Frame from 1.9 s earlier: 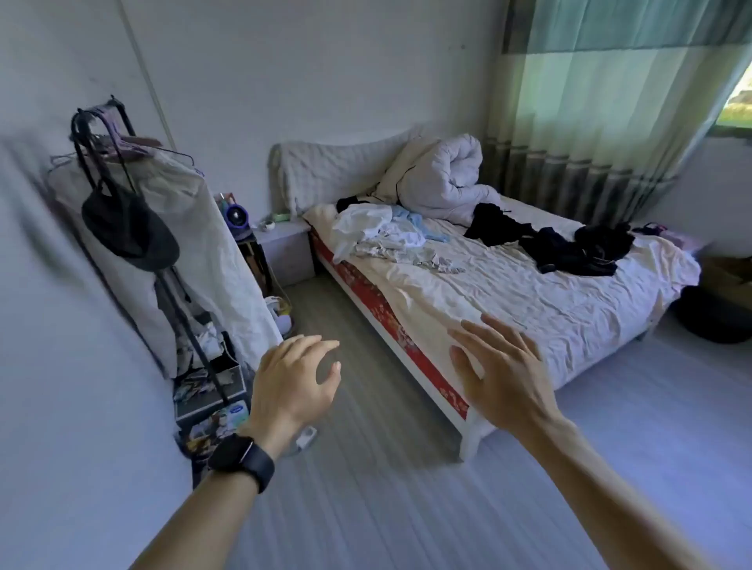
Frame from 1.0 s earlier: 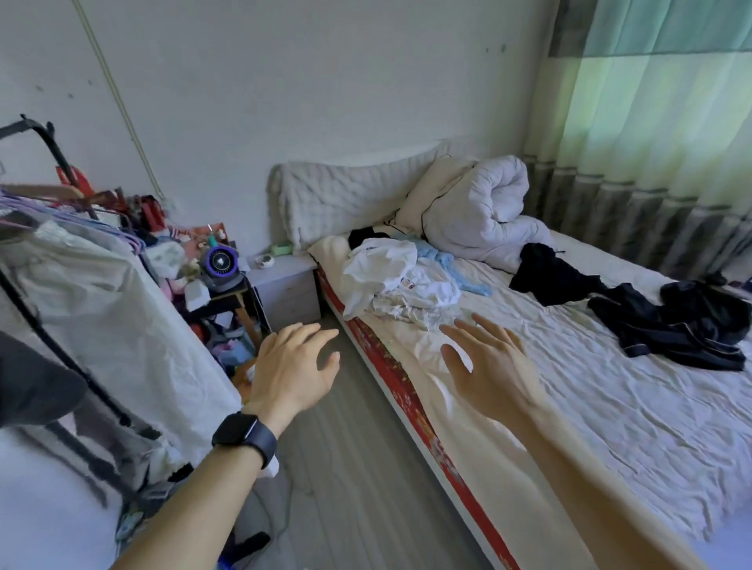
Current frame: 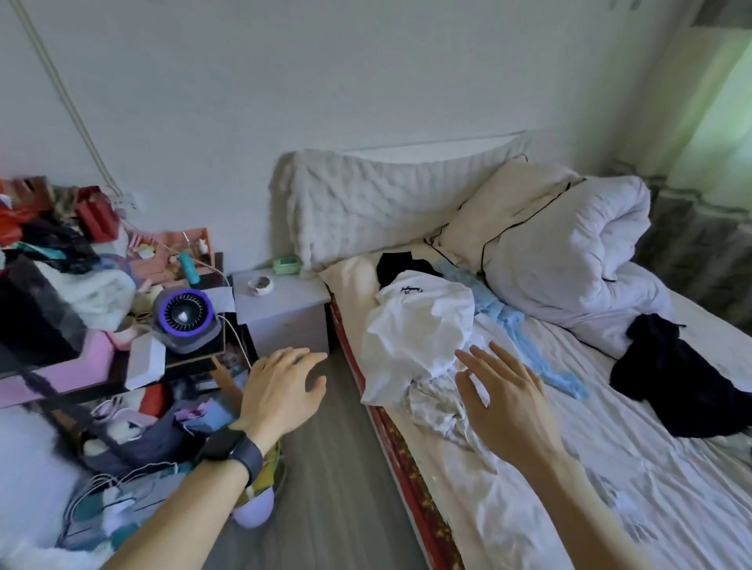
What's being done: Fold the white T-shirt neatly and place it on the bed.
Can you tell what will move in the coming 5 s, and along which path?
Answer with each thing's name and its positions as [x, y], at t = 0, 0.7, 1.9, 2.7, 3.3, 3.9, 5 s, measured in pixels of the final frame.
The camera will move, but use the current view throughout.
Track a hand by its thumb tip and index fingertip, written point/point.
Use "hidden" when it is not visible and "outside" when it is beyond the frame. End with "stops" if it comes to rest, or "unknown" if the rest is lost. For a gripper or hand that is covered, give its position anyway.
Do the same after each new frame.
white ACHOCK T-shirt: [416, 329] [416, 329] [421, 308] [533, 269] [660, 312] [750, 367] [670, 408]
left hand: [322, 373]/[323, 349] [354, 292]/[356, 286] [391, 271]/[393, 271] [625, 196]/[610, 197] [728, 188]/[698, 203] outside/[727, 250] [615, 284]/[591, 292]
right hand: [461, 375]/[458, 353] [407, 281]/[407, 277] [412, 308]/[412, 310] [570, 271]/[611, 284] outside outside outside

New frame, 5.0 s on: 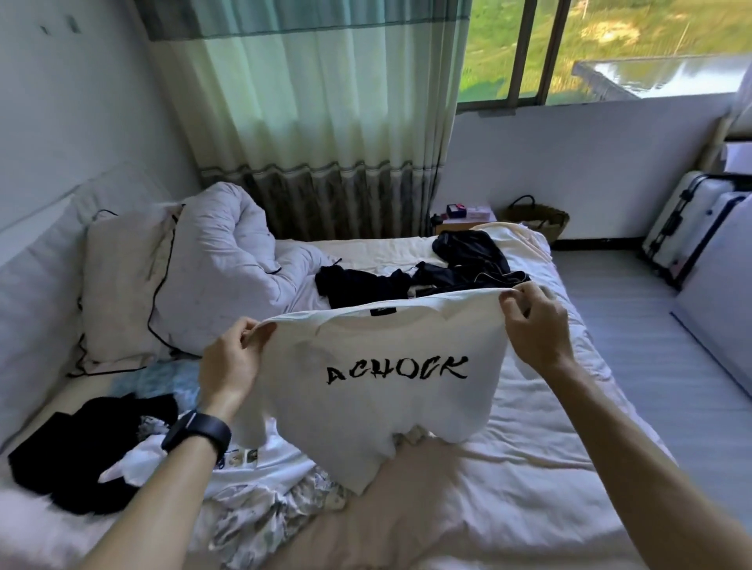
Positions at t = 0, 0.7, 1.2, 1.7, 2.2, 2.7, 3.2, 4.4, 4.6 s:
white ACHOCK T-shirt: [382, 388] outside [395, 420] [412, 428] [406, 442] [405, 466] [411, 491] [411, 479] [411, 479]
left hand: [269, 320]/[260, 340] [211, 397]/[193, 408] [317, 319]/[292, 334] [377, 399]/[371, 385] [336, 543]/[306, 551] outside outside [399, 479]/[391, 455] [400, 472]/[392, 458]
right hand: [507, 297]/[507, 305] [581, 360]/[584, 357] [493, 302]/[497, 305] [445, 396]/[451, 380] [502, 533]/[536, 537] outside outside [461, 480]/[469, 455] [478, 470]/[488, 454]

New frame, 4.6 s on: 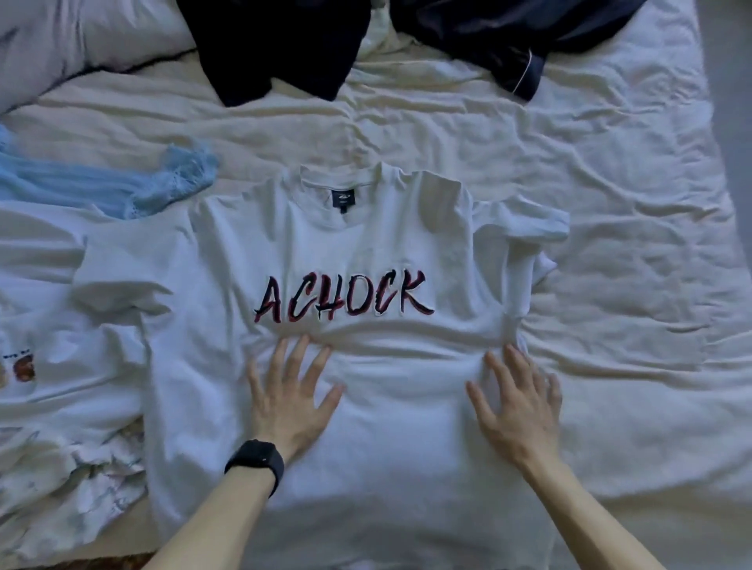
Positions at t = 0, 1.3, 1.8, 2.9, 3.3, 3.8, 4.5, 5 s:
white ACHOCK T-shirt: [353, 382] [462, 350] [474, 346] [380, 359] [361, 366] [386, 358] [368, 360] [380, 352]
left hand: [334, 384]/[322, 350] [590, 205]/[592, 202] [583, 177]/[587, 177] [487, 200]/[460, 199] [431, 227]/[416, 236] [480, 184]/[457, 208] [449, 212]/[428, 202] [495, 193]/[486, 199]
right hand: [473, 381]/[492, 350] [581, 296]/[584, 305] [574, 296]/[589, 288] [503, 300]/[487, 323] [433, 332]/[430, 336] [502, 315]/[487, 323] [495, 319]/[487, 327] [497, 324]/[491, 332]

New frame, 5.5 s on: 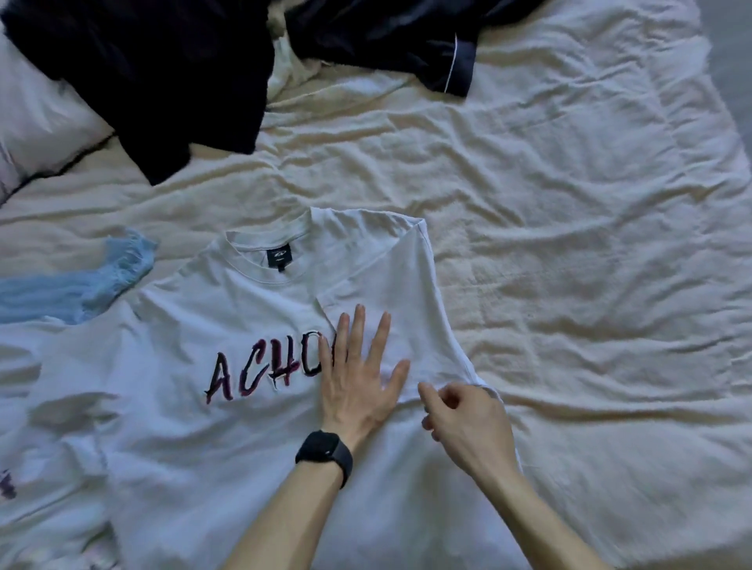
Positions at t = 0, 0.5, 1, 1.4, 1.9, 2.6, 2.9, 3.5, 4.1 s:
white ACHOCK T-shirt: [300, 429] [300, 429] [300, 429] [182, 449] [116, 470] [122, 493] [144, 489] [117, 497] [281, 441]
left hand: [404, 363]/[381, 314] [405, 375]/[363, 325] [285, 416]/[259, 372] [37, 414]/[33, 418] outside outside [5, 415]/outside outside [148, 445]/[126, 415]
right hand: [424, 379]/[427, 414] [378, 299]/[378, 258] [325, 357]/[331, 318] [71, 353]/[69, 326] [37, 330]/[3, 339] [7, 325]/outside [21, 305]/[23, 317] [31, 307]/outside [140, 306]/[178, 314]

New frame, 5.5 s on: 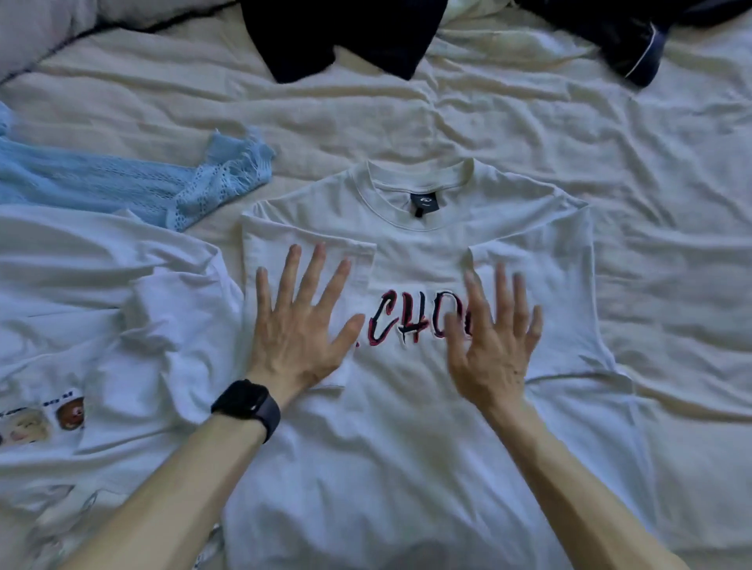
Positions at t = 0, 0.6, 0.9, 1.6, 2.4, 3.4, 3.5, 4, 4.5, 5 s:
white ACHOCK T-shirt: [429, 405] [429, 405] [432, 393] outside outside [456, 442] [457, 436] [456, 400] [458, 396] [450, 398]
left hand: [358, 316]/[345, 261] [331, 477]/[310, 433] outside outside outside [241, 343]/[234, 375] [243, 342]/[239, 367] [230, 283]/[224, 291] [255, 286]/[225, 273] [322, 412]/[314, 363]
right hand: [453, 312]/[474, 273] [585, 462]/[635, 438] outside/[632, 566] outside outside [636, 338]/[633, 348] [624, 337]/[623, 342] [632, 269]/[627, 272] [610, 278]/[631, 271] [554, 364]/[573, 327]

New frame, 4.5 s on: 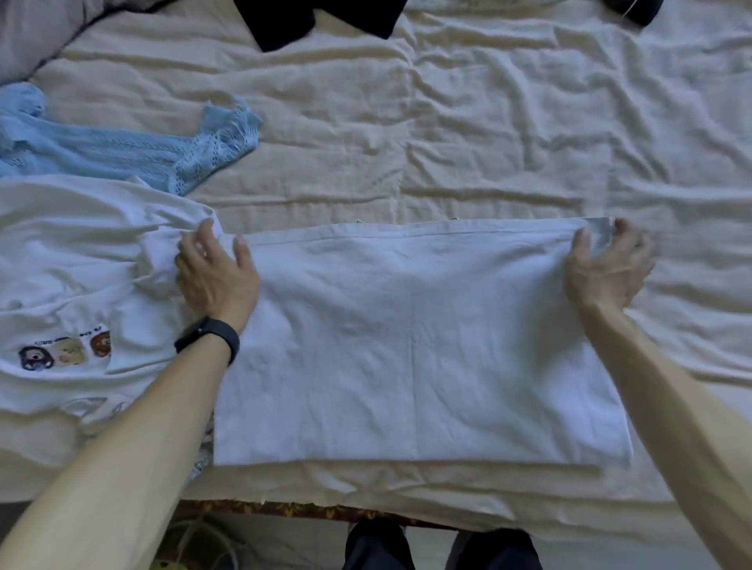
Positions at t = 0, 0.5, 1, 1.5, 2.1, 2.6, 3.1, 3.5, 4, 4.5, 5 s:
white ACHOCK T-shirt: [417, 343] [410, 346] [410, 346] [410, 346] [423, 345] [414, 340] [416, 343] [363, 342] [329, 344] [333, 341] [331, 337]
left hand: [238, 242]/[214, 232] [301, 355]/[295, 313] [276, 431]/[267, 391] [590, 467]/[589, 410] [591, 413]/[591, 402] [583, 428]/[601, 424] [601, 466]/[582, 441] [335, 473]/[330, 463] [222, 455]/[224, 450] [232, 462]/[214, 445] [240, 442]/[245, 436]
right hand: [583, 235]/[611, 228] [522, 320]/[546, 285] [536, 414]/[559, 371] [649, 413]/[665, 371] [670, 400]/[661, 372] [584, 305]/[590, 305] [590, 287]/[599, 280] [396, 262]/[419, 235] [234, 286]/[251, 259] [200, 323]/[238, 282] [382, 424]/[395, 427]

